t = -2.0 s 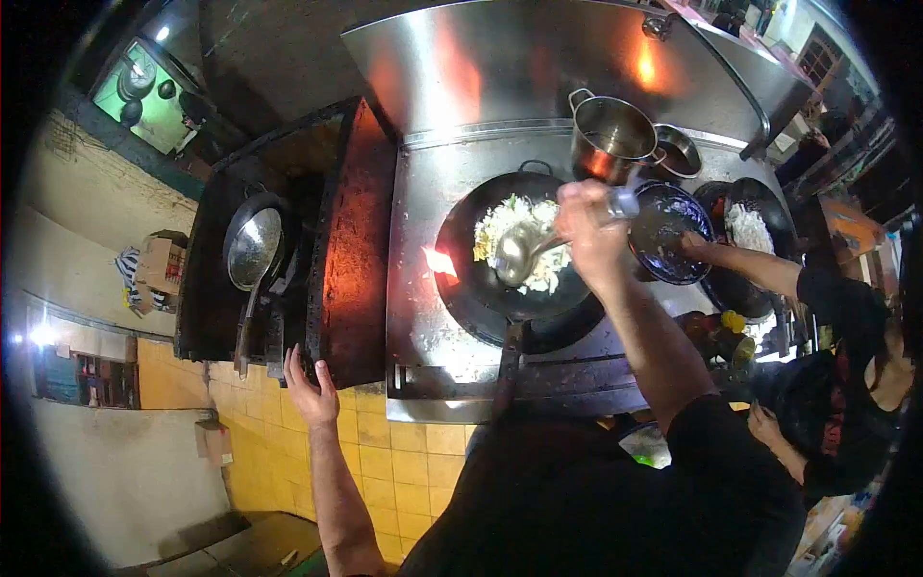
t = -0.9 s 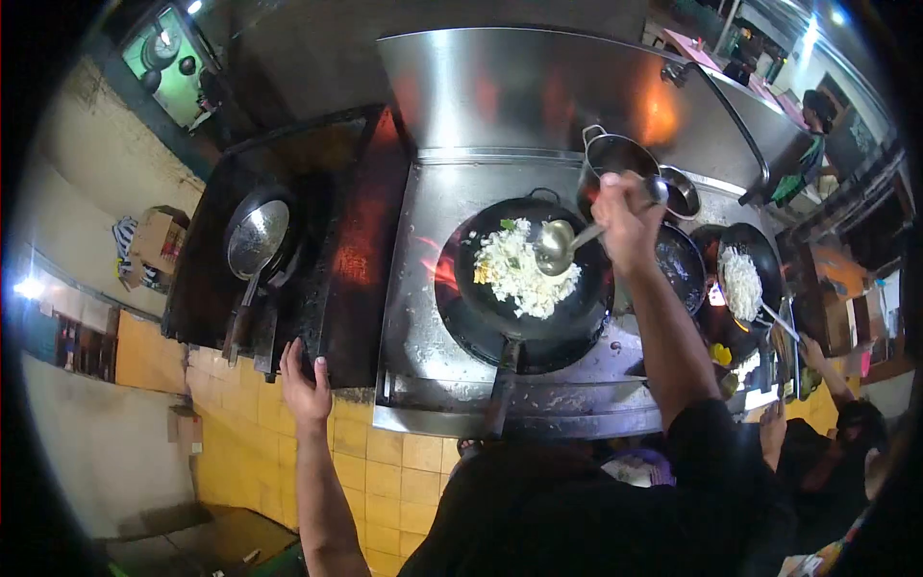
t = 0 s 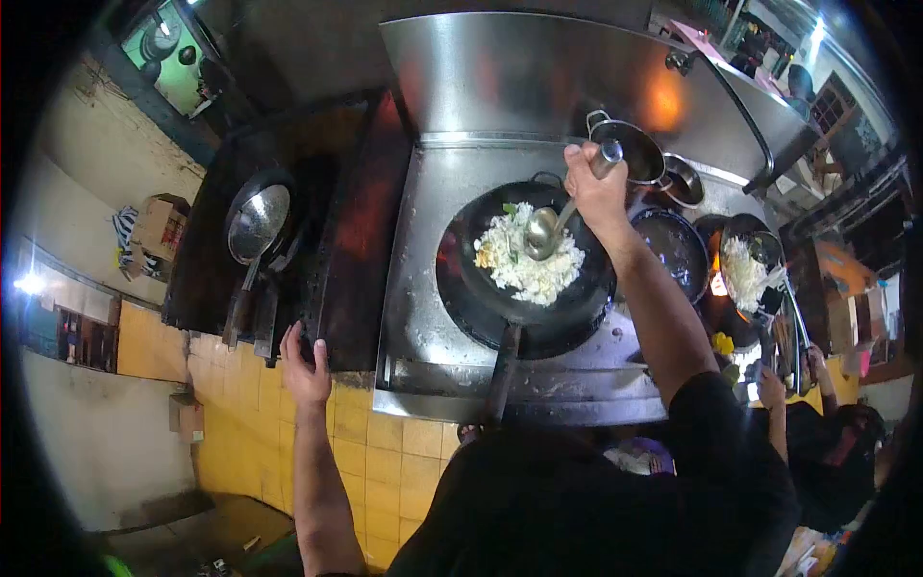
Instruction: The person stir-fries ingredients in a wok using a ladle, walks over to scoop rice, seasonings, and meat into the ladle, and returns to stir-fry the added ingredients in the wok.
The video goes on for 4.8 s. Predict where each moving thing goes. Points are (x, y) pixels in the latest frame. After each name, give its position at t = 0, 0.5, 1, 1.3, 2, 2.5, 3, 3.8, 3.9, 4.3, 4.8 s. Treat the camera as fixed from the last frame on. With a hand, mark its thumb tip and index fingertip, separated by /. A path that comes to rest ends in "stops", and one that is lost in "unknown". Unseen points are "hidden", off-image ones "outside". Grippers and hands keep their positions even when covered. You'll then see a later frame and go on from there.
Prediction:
long steel ladle: (561, 219) (578, 243) (575, 225) (575, 216) (563, 224) (570, 258) (552, 232) (570, 221) (575, 217) (554, 218) (585, 245)
right hand: (568, 145)/(580, 171) (579, 181)/(595, 205) (585, 139)/(593, 163) (592, 134)/(603, 159) (583, 136)/(590, 161) (579, 186)/(592, 204) (562, 159)/(572, 186) (568, 142)/(574, 166) (585, 135)/(598, 151) (554, 121)/(563, 136) (597, 160)/(610, 186)

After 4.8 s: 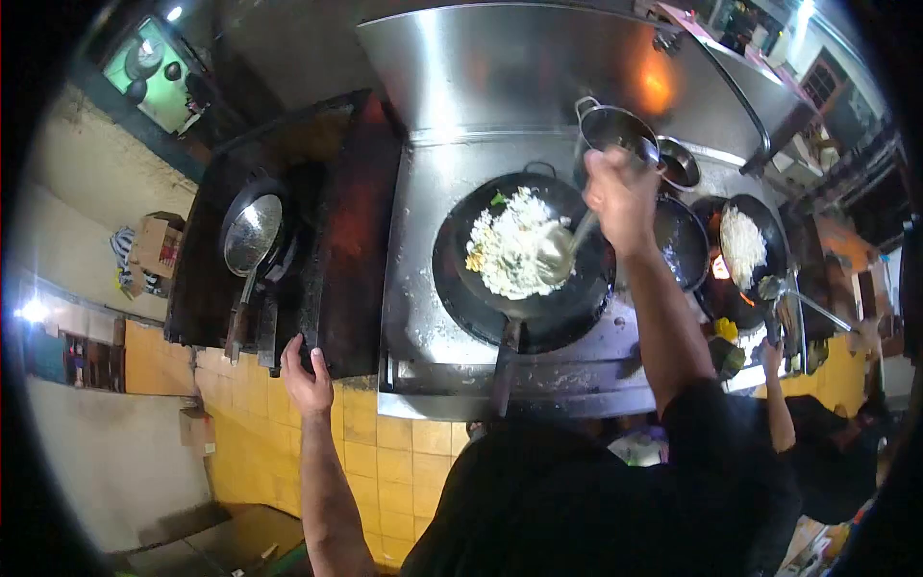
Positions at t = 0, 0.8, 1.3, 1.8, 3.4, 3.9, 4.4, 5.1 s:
long steel ladle: (577, 238) (542, 218) (572, 229) (550, 222) hidden hidden (568, 321) (563, 301)
right hand: (584, 150)/(600, 175) (558, 130)/(572, 154) (593, 152)/(602, 169) (548, 166)/(558, 175) unknown

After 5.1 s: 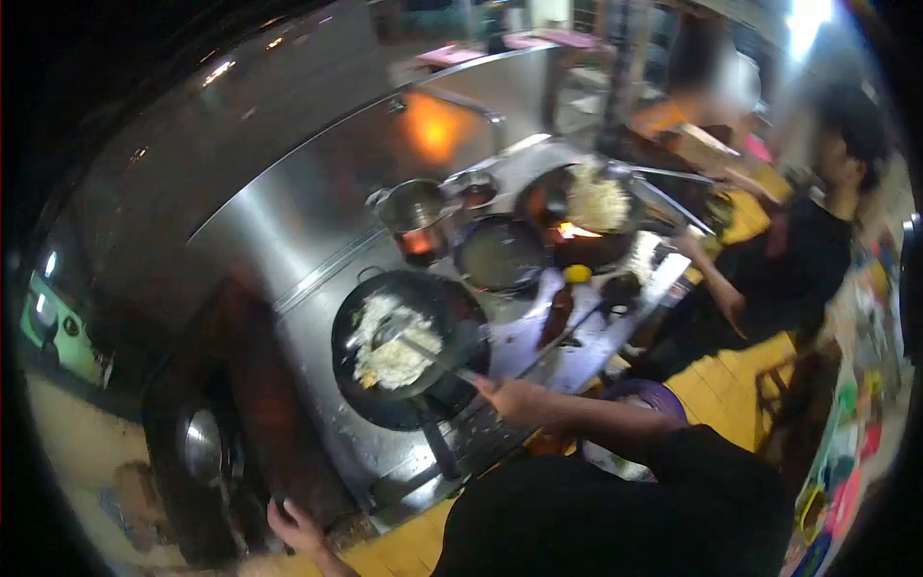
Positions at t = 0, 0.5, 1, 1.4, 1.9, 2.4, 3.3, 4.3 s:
long steel ladle: (430, 356) (434, 355) (429, 351) (425, 349) (429, 375) (472, 406) (445, 349) (367, 353)
black long-handled wok: (392, 339) (392, 339) (392, 339) (392, 339) (393, 337) (401, 361) (387, 352) (368, 351)

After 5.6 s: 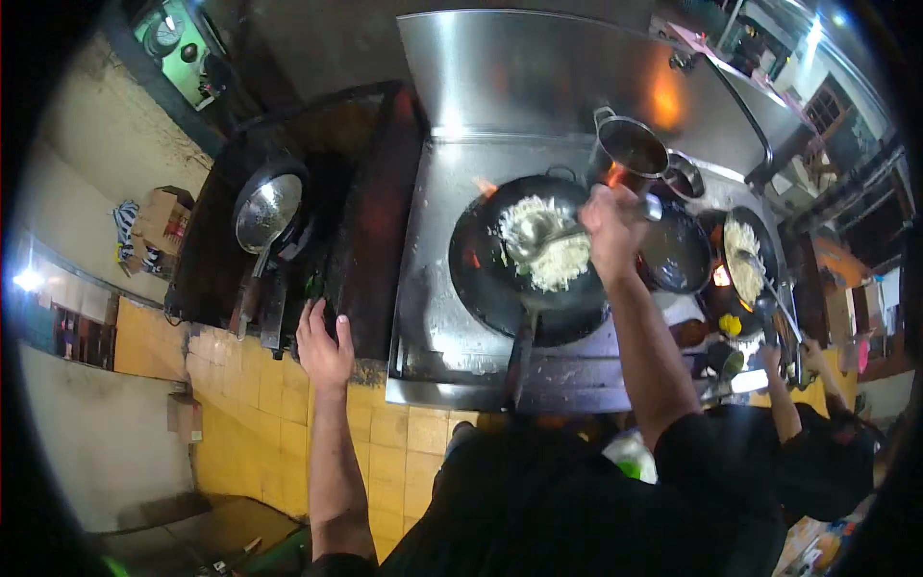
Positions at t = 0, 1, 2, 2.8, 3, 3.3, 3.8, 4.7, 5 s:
long steel ladle: (561, 232) (572, 235) (569, 228) (558, 234) (590, 251) (591, 243) (566, 225) (610, 326) (608, 378)
black long-handled wok: (544, 244) (544, 244) (544, 244) (544, 244) (544, 244) (544, 244) (544, 244) (554, 268) (545, 294)
left hand: (340, 316)/(320, 299) (342, 318)/(323, 300) (343, 314)/(324, 297) (342, 314)/(321, 296) (342, 316)/(322, 298) (341, 316)/(322, 299) (348, 319)/(328, 299) (528, 398)/(531, 398) (532, 416)/(530, 422)
right hand: (595, 180)/(602, 199) (598, 179)/(606, 200) (598, 168)/(610, 180) (603, 168)/(616, 184) (609, 209)/(623, 231) (620, 223)/(619, 238) (582, 203)/(591, 208) (648, 408)/(645, 372) (674, 462)/(656, 417)

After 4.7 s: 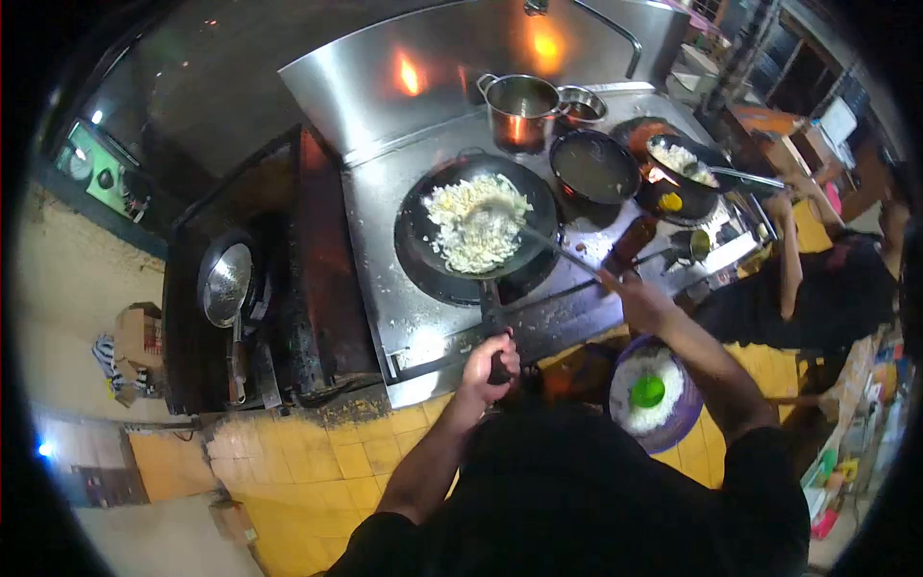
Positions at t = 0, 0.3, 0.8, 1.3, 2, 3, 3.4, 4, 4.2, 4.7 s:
long steel ladle: (548, 242) (564, 284) (531, 284) (537, 265) (545, 247) (588, 460) outside (760, 545) (805, 501) (839, 466)
black long-handled wok: (480, 218) (474, 238) (468, 255) (472, 241) (485, 201) (508, 240) (508, 240) hidden hidden hidden
left hand: (508, 341)/(512, 340) (513, 348)/(515, 356) (493, 327)/(486, 336) (499, 371)/(500, 385) (497, 329)/(505, 328) (540, 444)/(547, 443) outside (744, 552)/(741, 550) (792, 510)/(789, 506) (836, 472)/(831, 470)
right hand: (620, 300)/(600, 268) (666, 334)/(626, 299) (612, 341)/(578, 302) (614, 343)/(591, 301) (584, 280)/(565, 269) (598, 532)/(590, 496) outside outside (768, 576)/(767, 571) (821, 508)/(819, 507)

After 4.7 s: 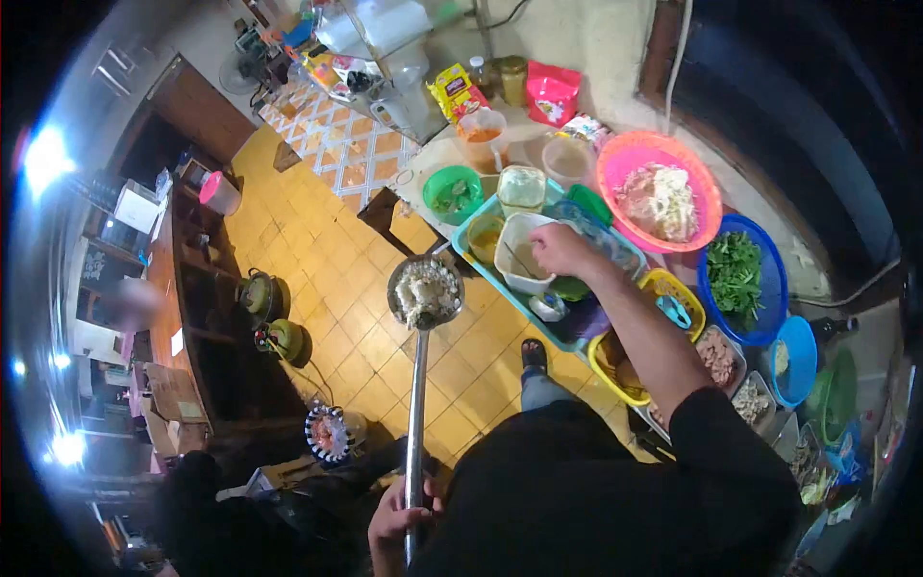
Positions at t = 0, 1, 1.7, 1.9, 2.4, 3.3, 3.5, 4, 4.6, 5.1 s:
long steel ladle: (418, 387) (398, 301) (401, 295) (403, 299) (404, 307) (387, 306) (389, 307) (395, 313) (390, 301) (391, 300)
small metal spoon: hidden hidden hidden hidden hidden (503, 232) (507, 235) (517, 242) (527, 250) (525, 250)
left hand: (425, 512)/(430, 487) (340, 391)/(359, 379) (340, 389)/(360, 375) (342, 391)/(361, 378) (339, 394)/(359, 384) (322, 386)/(345, 376) (323, 388)/(343, 378) (330, 399)/(352, 388) (333, 386)/(350, 376) (333, 384)/(352, 373)
right hand: (532, 244)/(530, 239) (527, 244)/(532, 250) (539, 259)/(543, 259) (537, 261)/(540, 262) (530, 258)/(533, 260) (532, 241)/(532, 240) (519, 250)/(516, 236) (528, 247)/(529, 248) (555, 255)/(557, 256) (557, 252)/(555, 253)

